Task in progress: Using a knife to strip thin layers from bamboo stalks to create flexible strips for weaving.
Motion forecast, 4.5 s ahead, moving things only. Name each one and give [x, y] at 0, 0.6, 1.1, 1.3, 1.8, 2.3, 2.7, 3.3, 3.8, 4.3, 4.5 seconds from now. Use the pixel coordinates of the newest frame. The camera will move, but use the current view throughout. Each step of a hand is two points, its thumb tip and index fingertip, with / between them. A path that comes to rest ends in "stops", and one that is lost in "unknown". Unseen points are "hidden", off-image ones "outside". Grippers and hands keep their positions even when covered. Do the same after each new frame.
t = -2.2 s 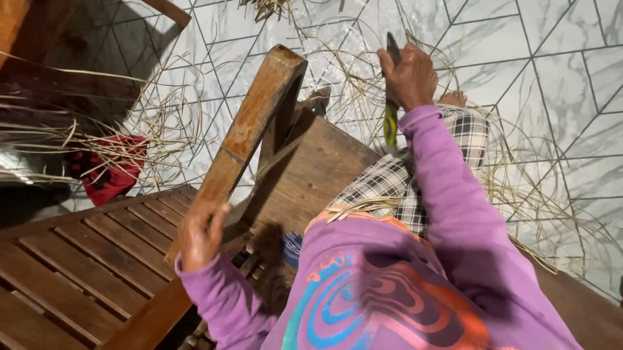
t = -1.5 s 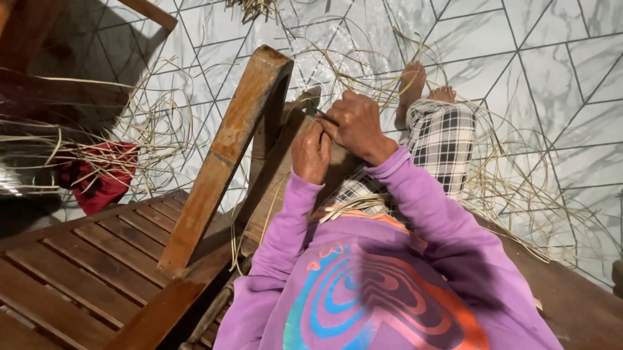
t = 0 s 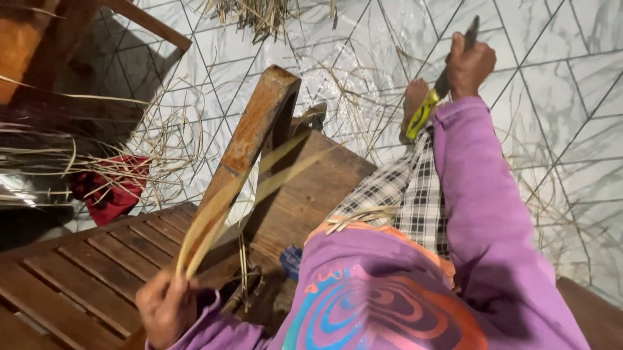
knife with yellow-green handle: [444, 80] [364, 142] [390, 142] [403, 142] [459, 120] [508, 120] [408, 131] [430, 130] [426, 139] [365, 122] [355, 132]
bunch of thin bamboo strips: [234, 199] [354, 139] [298, 141] [338, 136] [354, 132] [261, 177] [348, 120] [319, 130] [339, 111] [356, 133] [345, 122]
left hand: [200, 267]/[206, 257] [352, 145]/[347, 149] [281, 169]/[282, 169] [327, 153]/[327, 153] [320, 155]/[318, 154] [307, 154]/[310, 150] [312, 132]/[311, 135] [309, 132]/[307, 140] [333, 138]/[340, 140] [350, 140]/[348, 147] [349, 142]/[348, 145]
right hand: [451, 36]/[448, 57] [351, 117]/[356, 125] unknown

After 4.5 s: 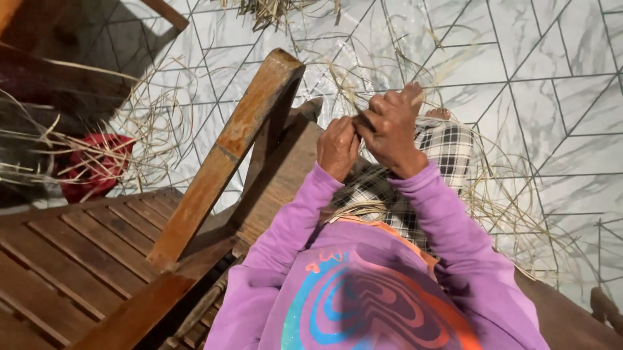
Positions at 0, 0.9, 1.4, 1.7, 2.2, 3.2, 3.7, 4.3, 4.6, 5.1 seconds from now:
knife with yellow-green handle: [365, 122] [387, 96] [420, 86] [419, 95] [373, 115] [401, 110] [413, 93] [352, 115] [346, 116] [404, 98]
bunch of thin bamboo strips: [354, 112] [342, 138] [304, 158] [258, 155] [317, 97] [326, 154] [231, 165] [335, 107] [330, 115] [297, 181]
left hand: [356, 132]/[354, 135] [339, 161]/[342, 173] [218, 228]/[219, 248] [93, 246]/[108, 266] [341, 119]/[349, 130] [342, 180]/[342, 193] [239, 194]/[238, 184] [352, 134]/[356, 152] [351, 140]/[354, 155] [300, 215]/[302, 225]
right hand: [351, 113]/[365, 121] [375, 70]/[387, 84] [420, 48]/[428, 62] [420, 59]/[428, 74] [355, 116]/[376, 124] [380, 81]/[392, 87] [397, 60]/[413, 71] [346, 121]/[363, 126] [341, 122]/[359, 123] [382, 71]/[400, 80]

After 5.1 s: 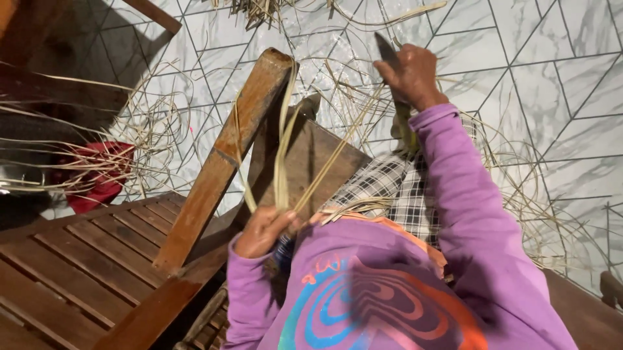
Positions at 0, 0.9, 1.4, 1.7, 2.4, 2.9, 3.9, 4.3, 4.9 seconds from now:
knife with yellow-green handle: [398, 89] [364, 84] [433, 74] [354, 142] [445, 110] [425, 128] [380, 168] [365, 165] [359, 170]
bunch of thin bamboo strips: [292, 180] [332, 121] [291, 127] [325, 147] [399, 117] [507, 126] [369, 140] [370, 140] [358, 137]
left hand: [296, 214]/[299, 224] [351, 141]/[355, 157] [305, 166]/[306, 153] [341, 160]/[337, 148] [339, 167]/[341, 160] [284, 155]/[282, 155] [351, 150]/[350, 154] [350, 153]/[352, 156] [357, 154]/[355, 149]
right hand: [375, 62]/[393, 70] [354, 89]/[371, 90] [430, 54]/[424, 53] [338, 152]/[340, 154] [453, 101]/[456, 66] unknown

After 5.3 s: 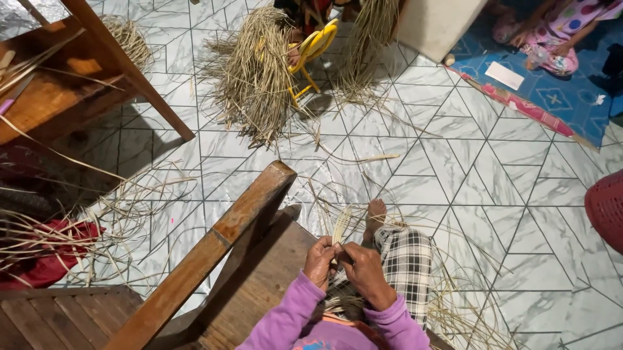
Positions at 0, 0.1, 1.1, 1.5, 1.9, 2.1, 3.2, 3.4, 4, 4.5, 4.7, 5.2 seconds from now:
knife with yellow-green handle: [346, 257] [347, 255] [375, 246] [344, 226] [350, 241] [352, 236] [405, 189] [429, 182] [339, 217] [334, 225] stops
bunch of thin bamboo strips: [339, 231] [338, 232] [363, 239] [370, 222] [385, 232] [377, 226] [334, 226] [331, 225] [321, 225] [322, 231] [324, 233] [325, 236]
left hand: [338, 247]/[334, 244] [338, 245]/[334, 244] [344, 248]/[345, 246] [329, 247]/[332, 241] [334, 254]/[337, 240] [341, 244]/[342, 245] [262, 277]/[262, 281] [232, 282]/[229, 293] [321, 229]/[313, 232] [325, 235]/[320, 235] [325, 237]/[323, 235] [325, 240]/[325, 235]
right hand: [339, 255]/[341, 256] [341, 255]/[345, 258] [359, 236]/[365, 234] [340, 230]/[342, 232] [339, 235]/[352, 239] [339, 229]/[352, 239] [396, 170]/[402, 178] [429, 159]/[444, 162] [332, 212]/[332, 218] [321, 221]/[332, 228] stops

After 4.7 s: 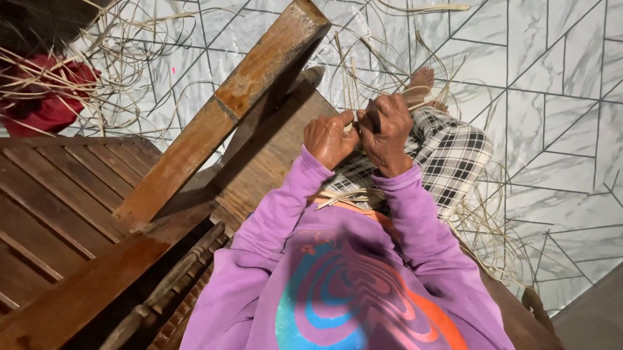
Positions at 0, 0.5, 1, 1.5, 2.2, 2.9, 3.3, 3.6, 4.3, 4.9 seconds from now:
knife with yellow-green handle: [372, 119] [369, 118] [372, 121] [379, 111] [414, 87] [446, 74] [363, 106] [352, 114] [393, 102] [412, 108]
bunch of thin bamboo strips: [353, 124] [353, 127] [361, 130] [364, 123] [355, 140] [329, 113] [348, 114] [341, 119] [349, 137] [282, 142]
left hand: [354, 129]/[350, 125] [352, 131]/[353, 124] [356, 128]/[353, 131] [362, 123]/[355, 135] [320, 185]/[307, 199] [315, 133]/[317, 123] [345, 122]/[346, 124] [335, 127]/[339, 124] [319, 178]/[312, 191] [238, 177]/[227, 171]
right hand: [354, 109]/[368, 122] [355, 109]/[366, 122] [360, 109]/[367, 119] [364, 100]/[377, 115] [409, 64]/[413, 81] [445, 51]/[440, 59] [345, 102]/[350, 110] [335, 108]/[350, 121] [384, 84]/[392, 96] [408, 83]/[415, 99]

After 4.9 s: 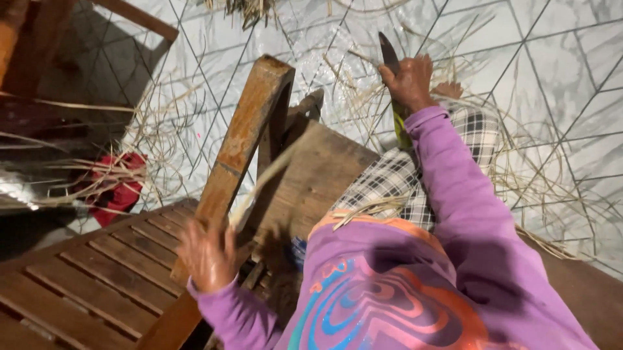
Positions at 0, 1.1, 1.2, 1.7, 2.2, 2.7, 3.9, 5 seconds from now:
knife with yellow-green handle: [395, 89] [340, 124] [344, 124] [371, 121] [360, 121] [361, 119] [375, 131] [356, 128]
bunch of thin bamboo strips: [265, 177] [328, 129] [333, 133] [350, 135] [344, 141] [348, 139] [350, 118] [344, 136]
left hand: [236, 220]/[226, 218] [335, 132]/[344, 147] [337, 133]/[345, 147] [347, 140]/[344, 142] [346, 144]/[341, 142] [346, 141]/[345, 146] [339, 137]/[343, 138] [347, 143]/[346, 147]
right hand: [380, 68]/[395, 80] [331, 132]/[354, 136] [333, 131]/[355, 136] [356, 113]/[361, 122] [343, 119]/[357, 125] [344, 118]/[361, 125] [348, 137]/[357, 133] [343, 127]/[355, 134]

